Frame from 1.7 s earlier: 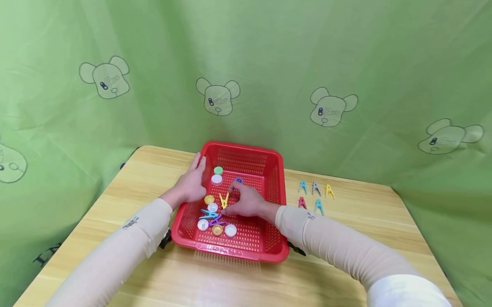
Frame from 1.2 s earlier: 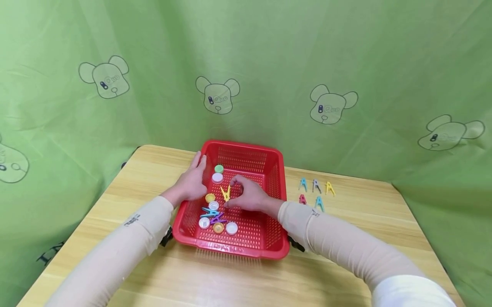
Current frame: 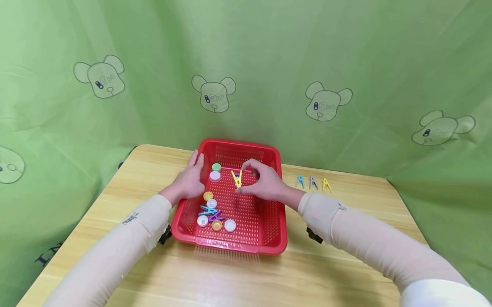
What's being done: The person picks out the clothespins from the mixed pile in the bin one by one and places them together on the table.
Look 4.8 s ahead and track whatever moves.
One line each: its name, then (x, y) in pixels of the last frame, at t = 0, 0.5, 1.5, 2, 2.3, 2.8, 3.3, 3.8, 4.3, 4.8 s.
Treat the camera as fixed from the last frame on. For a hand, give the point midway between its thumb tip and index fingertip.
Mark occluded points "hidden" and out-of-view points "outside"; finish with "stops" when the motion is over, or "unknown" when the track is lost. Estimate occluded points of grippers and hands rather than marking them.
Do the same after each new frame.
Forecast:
yellow clothespin: (237, 178) (254, 174) (296, 182) (314, 189) (322, 192) (330, 198) stops
right hand: (251, 180) (268, 176) (309, 185) (327, 192) (335, 196) (342, 200) (346, 201) (344, 202) (343, 201) (340, 201)

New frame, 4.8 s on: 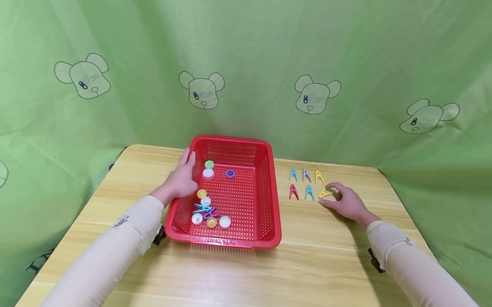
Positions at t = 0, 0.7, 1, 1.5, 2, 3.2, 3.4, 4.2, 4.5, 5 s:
right hand: (333, 193) (338, 200) (337, 201) (335, 198) (335, 197) (294, 175) (282, 175) (248, 185) (238, 190) (229, 199)

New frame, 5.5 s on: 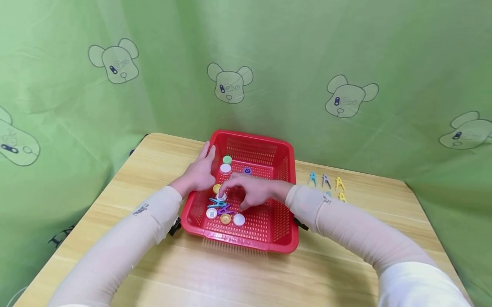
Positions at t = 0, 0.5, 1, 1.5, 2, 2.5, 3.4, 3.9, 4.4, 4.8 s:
right hand: (241, 202) (240, 197) (240, 201) (240, 203) (238, 207) (237, 213) (236, 214) (238, 213) stops

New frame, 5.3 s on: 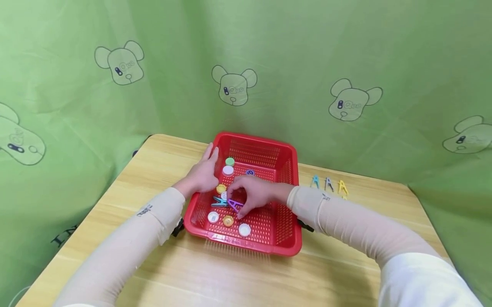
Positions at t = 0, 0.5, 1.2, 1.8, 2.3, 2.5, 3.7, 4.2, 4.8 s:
purple clothespin: (235, 206) (240, 198) (259, 184) (284, 183) (301, 189) (307, 193) (318, 214) (316, 223) (317, 220)
right hand: (244, 207) (249, 200) (267, 187) (291, 186) (308, 192) (314, 195) (325, 216) (323, 224) (323, 223)

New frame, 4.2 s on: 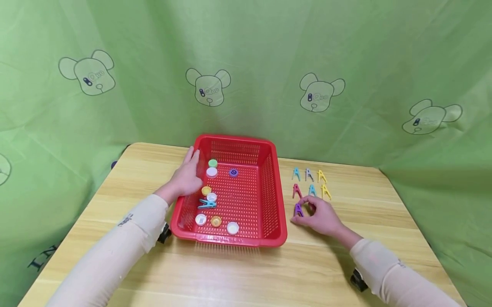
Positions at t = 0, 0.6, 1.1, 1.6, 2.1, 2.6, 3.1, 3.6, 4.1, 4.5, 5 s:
right hand: (306, 212) (306, 211) (306, 210) (308, 206) (307, 190) (302, 177) (288, 169) (265, 162) (246, 165) (235, 173) (228, 183)

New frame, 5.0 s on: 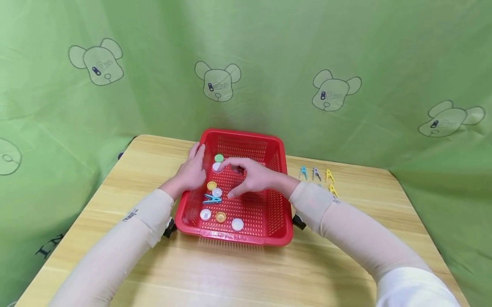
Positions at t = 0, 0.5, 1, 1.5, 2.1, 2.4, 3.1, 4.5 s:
teal clothespin: (212, 200) (212, 200) (212, 200) (212, 199) (214, 201) (215, 201) (221, 206) (221, 206)
right hand: (235, 183) (230, 190) (232, 195) (234, 204) (237, 205) (234, 203) (235, 204) (231, 203)

